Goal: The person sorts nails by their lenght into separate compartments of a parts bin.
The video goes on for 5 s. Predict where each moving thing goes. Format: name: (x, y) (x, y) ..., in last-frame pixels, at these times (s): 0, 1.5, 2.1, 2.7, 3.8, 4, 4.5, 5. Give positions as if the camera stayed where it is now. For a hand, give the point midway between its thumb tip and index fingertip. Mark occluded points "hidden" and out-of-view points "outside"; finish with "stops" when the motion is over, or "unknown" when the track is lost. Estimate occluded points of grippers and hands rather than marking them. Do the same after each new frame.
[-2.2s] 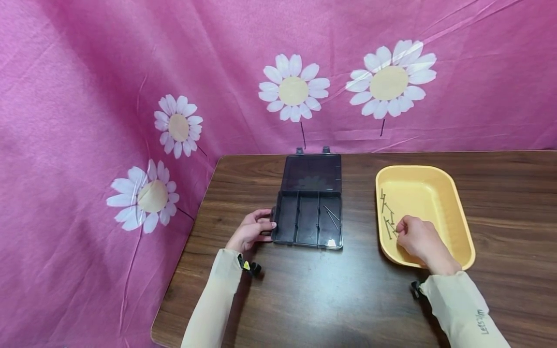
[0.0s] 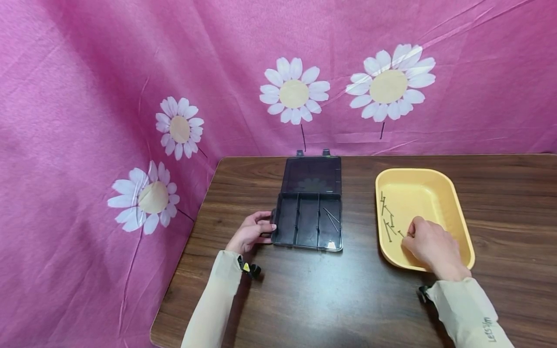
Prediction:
long metal nail: hidden (419, 221) (420, 217) (416, 212) (382, 206) (375, 207) (353, 211) (341, 218)
right hand: (420, 243) (427, 223) (429, 219) (425, 213) (389, 206) (381, 207) (359, 213) (348, 218)

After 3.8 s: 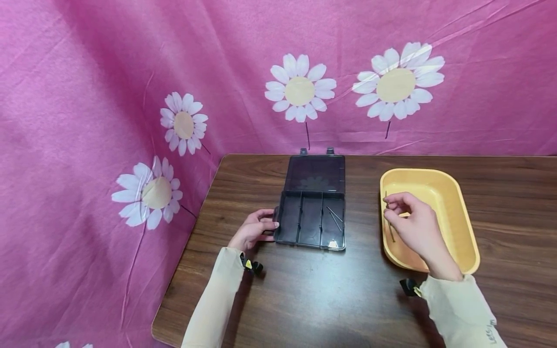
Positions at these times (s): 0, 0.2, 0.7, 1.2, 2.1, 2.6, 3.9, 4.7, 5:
long metal nail: (387, 206) (379, 207) (357, 211) (345, 217) (337, 221) (334, 224) (334, 229) stops
right hand: (394, 207) (386, 208) (363, 213) (352, 217) (345, 222) (343, 222) (362, 211) (408, 206) (412, 213)

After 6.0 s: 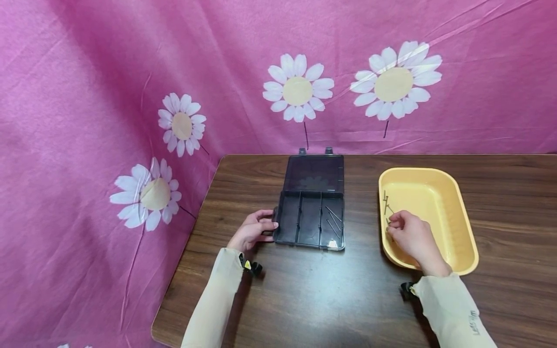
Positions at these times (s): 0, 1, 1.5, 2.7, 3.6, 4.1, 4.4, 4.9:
long metal nail: hidden hidden hidden hidden hidden (403, 226) (406, 222) (411, 211)
right hand: (398, 226) (399, 231) (404, 235) (402, 239) (410, 239) (411, 233) (414, 227) (420, 213)

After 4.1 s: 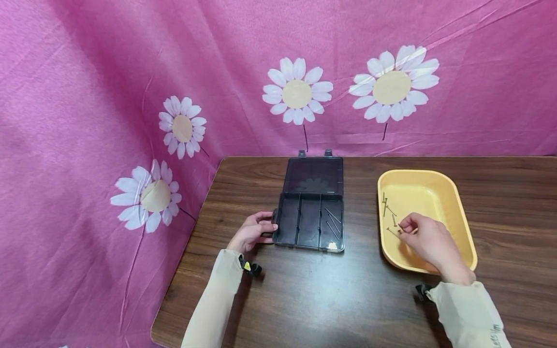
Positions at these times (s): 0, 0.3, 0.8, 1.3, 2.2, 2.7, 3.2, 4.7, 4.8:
long metal nail: (401, 227) (405, 223) (410, 212) (407, 204) (382, 203) (365, 209) (354, 215) (334, 225) (334, 225)
right hand: (410, 234) (413, 229) (418, 215) (416, 209) (390, 206) (371, 210) (360, 216) (341, 227) (341, 227)

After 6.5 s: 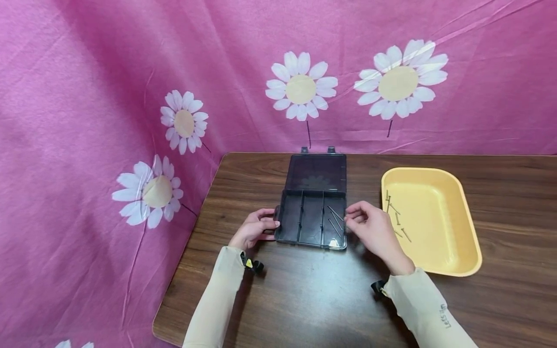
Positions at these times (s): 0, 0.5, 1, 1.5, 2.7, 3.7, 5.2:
right hand: (355, 217) (387, 189) (410, 174) (396, 198) (403, 204) unknown

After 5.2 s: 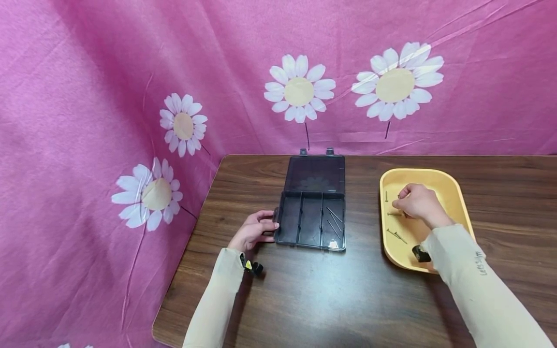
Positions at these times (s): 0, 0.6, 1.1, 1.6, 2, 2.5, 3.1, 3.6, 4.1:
long metal nail: hidden (404, 195) (408, 191) (411, 188) (408, 185) (393, 188) (376, 192) (361, 200) (347, 209)
right hand: (406, 203) (410, 199) (415, 196) (418, 191) (416, 187) (402, 190) (384, 194) (369, 201) (355, 212)

